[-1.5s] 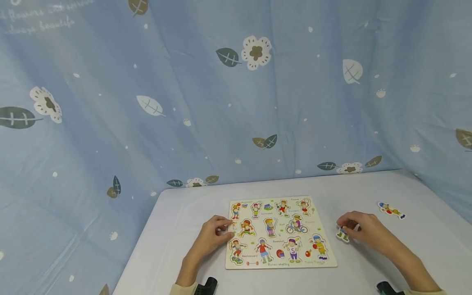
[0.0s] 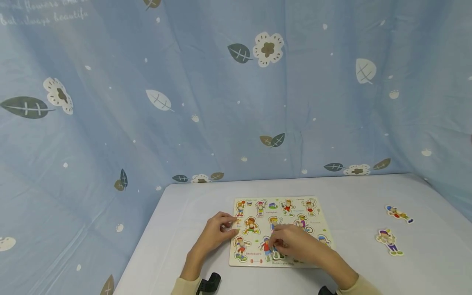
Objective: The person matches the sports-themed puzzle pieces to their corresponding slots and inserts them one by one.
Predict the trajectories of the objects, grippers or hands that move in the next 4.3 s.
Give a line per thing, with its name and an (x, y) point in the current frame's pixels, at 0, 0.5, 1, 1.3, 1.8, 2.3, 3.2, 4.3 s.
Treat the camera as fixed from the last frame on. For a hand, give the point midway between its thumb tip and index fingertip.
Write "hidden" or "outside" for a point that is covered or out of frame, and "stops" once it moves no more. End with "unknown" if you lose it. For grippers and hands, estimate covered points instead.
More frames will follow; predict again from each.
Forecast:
roller skater puzzle piece: (277, 249) (267, 250) stops
right hand: (272, 250) (263, 253) (262, 254) (262, 255) (269, 256) (290, 254) (345, 230) (383, 239)

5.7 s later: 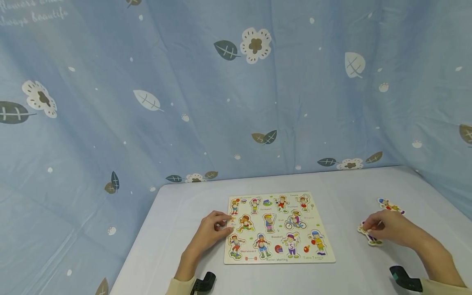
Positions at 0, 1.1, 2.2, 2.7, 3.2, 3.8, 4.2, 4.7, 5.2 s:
baseball player puzzle piece with purple cap: (370, 234) (322, 239) (293, 246) stops
right hand: (369, 234) (321, 239) (289, 248) (288, 250) (288, 250) (294, 242) (322, 221) (357, 215) (387, 206)

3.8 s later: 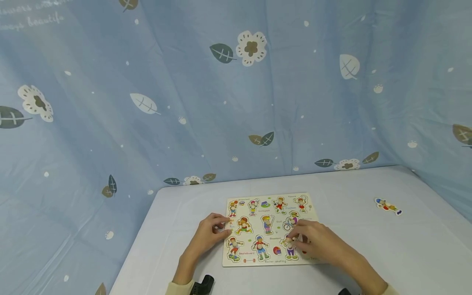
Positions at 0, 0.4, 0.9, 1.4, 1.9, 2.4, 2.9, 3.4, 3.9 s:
table tennis player puzzle piece with blue cap: (388, 206) (388, 206) (388, 206) (388, 206) (388, 206) (388, 206) (375, 207) (328, 234) hidden
right hand: (292, 243) (320, 222) (355, 215) (384, 206) (388, 208) (388, 209) (375, 212) (328, 234) unknown

